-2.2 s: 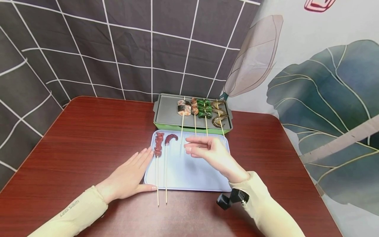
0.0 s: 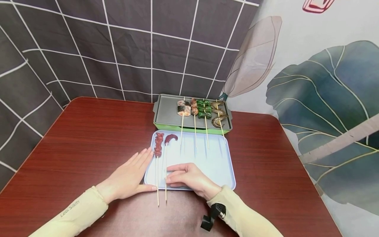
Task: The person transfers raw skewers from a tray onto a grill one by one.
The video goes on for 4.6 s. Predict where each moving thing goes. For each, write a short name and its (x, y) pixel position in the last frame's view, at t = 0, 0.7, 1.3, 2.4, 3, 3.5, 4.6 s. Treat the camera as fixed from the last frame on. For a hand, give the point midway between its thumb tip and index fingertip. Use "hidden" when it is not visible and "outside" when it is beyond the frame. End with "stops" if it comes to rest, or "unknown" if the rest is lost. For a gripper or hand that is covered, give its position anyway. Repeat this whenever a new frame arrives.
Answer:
curved dark red octopus tentacle skewer: (166, 145) (168, 144) (167, 143) (164, 132) (169, 116) (172, 98) (174, 101)
right hand: (168, 176) (171, 175) (172, 177) (175, 174) (177, 157) (176, 135) (175, 122)

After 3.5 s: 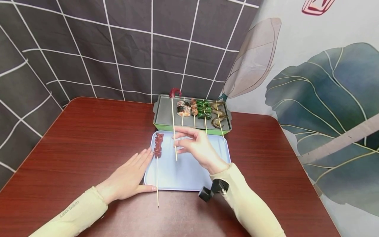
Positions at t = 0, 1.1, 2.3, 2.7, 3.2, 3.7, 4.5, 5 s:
right hand: (176, 136) (175, 123) (175, 130) (176, 133) (175, 144) (171, 159) (161, 172) (159, 174)

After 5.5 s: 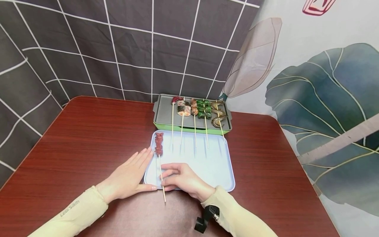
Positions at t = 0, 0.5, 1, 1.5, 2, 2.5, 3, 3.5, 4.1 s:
red meat chunk skewer: (159, 151) (159, 152) (159, 150) (158, 147) (160, 135) (164, 120) (165, 109) (165, 107) hidden
right hand: (162, 177) (164, 179) (166, 178) (167, 178) (169, 168) (171, 152) (168, 135) (166, 125) unknown

